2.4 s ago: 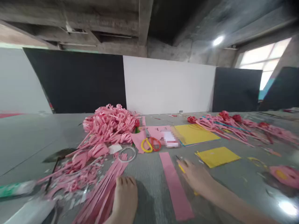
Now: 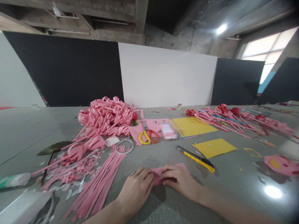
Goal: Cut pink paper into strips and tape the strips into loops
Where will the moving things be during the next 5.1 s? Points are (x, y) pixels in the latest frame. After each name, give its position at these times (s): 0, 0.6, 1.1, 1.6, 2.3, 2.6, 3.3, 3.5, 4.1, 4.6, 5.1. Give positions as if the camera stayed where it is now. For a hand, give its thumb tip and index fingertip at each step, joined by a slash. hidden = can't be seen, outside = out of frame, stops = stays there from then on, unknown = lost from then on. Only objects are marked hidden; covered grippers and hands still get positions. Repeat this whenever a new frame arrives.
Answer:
left hand: (152, 181)/(156, 181) (152, 182)/(158, 184) (155, 184)/(159, 184) (152, 182)/(154, 186) (151, 176)/(150, 180) (150, 176)/(151, 179) (148, 176)/(151, 178) (149, 176)/(151, 178) (147, 176)/(148, 180) (147, 176)/(148, 179) (154, 189)/(158, 185)
right hand: (163, 183)/(159, 183) (164, 180)/(160, 181) (165, 177)/(163, 182) (165, 180)/(163, 182) (167, 174)/(168, 178) (168, 177)/(167, 179) (170, 173)/(172, 177) (170, 172)/(173, 176) (170, 172)/(173, 175) (169, 174)/(172, 174) (170, 172)/(170, 170)

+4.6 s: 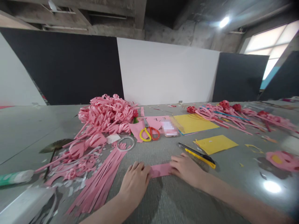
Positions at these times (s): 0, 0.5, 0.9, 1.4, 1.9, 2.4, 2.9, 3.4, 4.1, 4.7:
left hand: (148, 173)/(149, 175) (155, 185)/(159, 181) (154, 185)/(159, 182) (167, 203)/(168, 175) unknown
right hand: (170, 170)/(173, 170) (171, 168)/(171, 167) (171, 169)/(169, 172) (167, 171)/(165, 172) (174, 165)/(175, 171) (173, 167)/(176, 172) (174, 168)/(176, 170) (174, 167)/(176, 170) (170, 171)/(174, 169) (170, 172)/(175, 172)

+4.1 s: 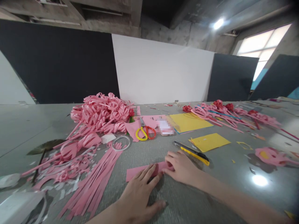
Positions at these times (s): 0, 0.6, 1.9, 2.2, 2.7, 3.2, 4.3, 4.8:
right hand: (166, 169)/(170, 168) (165, 171)/(171, 171) (166, 168)/(170, 169) (164, 171)/(170, 168) (168, 173)/(173, 166) (178, 172)/(182, 163) (166, 172)/(168, 173) (167, 170)/(164, 175)

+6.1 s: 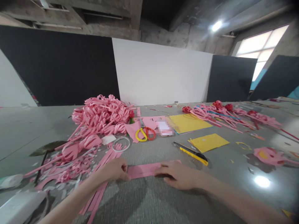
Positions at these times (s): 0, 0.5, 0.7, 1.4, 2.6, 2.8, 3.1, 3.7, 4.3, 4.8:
wide pink paper strip: (152, 169) (152, 169) (152, 169) (154, 168) (153, 169) (153, 169) (154, 168) (156, 166) (159, 166) (161, 166)
left hand: (128, 179)/(122, 175) (119, 173)/(116, 172) (131, 165)/(131, 167) (147, 175)/(146, 180) (131, 178)/(129, 178) (120, 177)/(120, 175) (130, 165)/(132, 164) unknown
right hand: (167, 180)/(155, 177) (167, 179)/(154, 177) (166, 179)/(154, 178) (164, 183)/(152, 177) (164, 182)/(153, 179) (164, 181)/(153, 179) (163, 178)/(156, 178) (162, 171)/(161, 171) (170, 168)/(162, 164) (179, 168)/(167, 160)

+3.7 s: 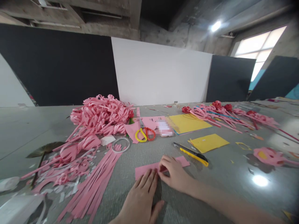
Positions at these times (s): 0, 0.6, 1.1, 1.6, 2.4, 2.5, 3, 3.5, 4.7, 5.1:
wide pink paper strip: (156, 167) (159, 167) (161, 167) (161, 166) (162, 167) (162, 166) (162, 182) (154, 182) (150, 171) (150, 171)
yellow and black utility knife: (193, 154) (193, 154) (193, 154) (193, 154) (193, 154) (193, 154) (193, 154) (193, 154) (193, 154) (185, 149)
right hand: (162, 172)/(161, 172) (171, 169)/(162, 165) (180, 169)/(167, 161) (187, 166)/(167, 152) (191, 165)/(171, 150) (192, 165)/(171, 150) (183, 156)/(170, 155) (163, 178)/(155, 176) (164, 173)/(165, 166) (188, 150)/(188, 147)

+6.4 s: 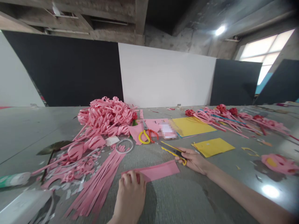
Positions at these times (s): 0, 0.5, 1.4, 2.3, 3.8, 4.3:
wide pink paper strip: (153, 172) (153, 172) (149, 174) (143, 181) stops
yellow and black utility knife: (174, 152) (175, 152) (196, 156) (185, 160) stops
left hand: (140, 181)/(137, 175) (140, 180)/(137, 175) (170, 185)/(170, 176) (161, 189)/(169, 180) stops
right hand: (181, 154)/(173, 149) (180, 152)/(175, 149) (184, 144)/(179, 146) (172, 169)/(176, 167) stops

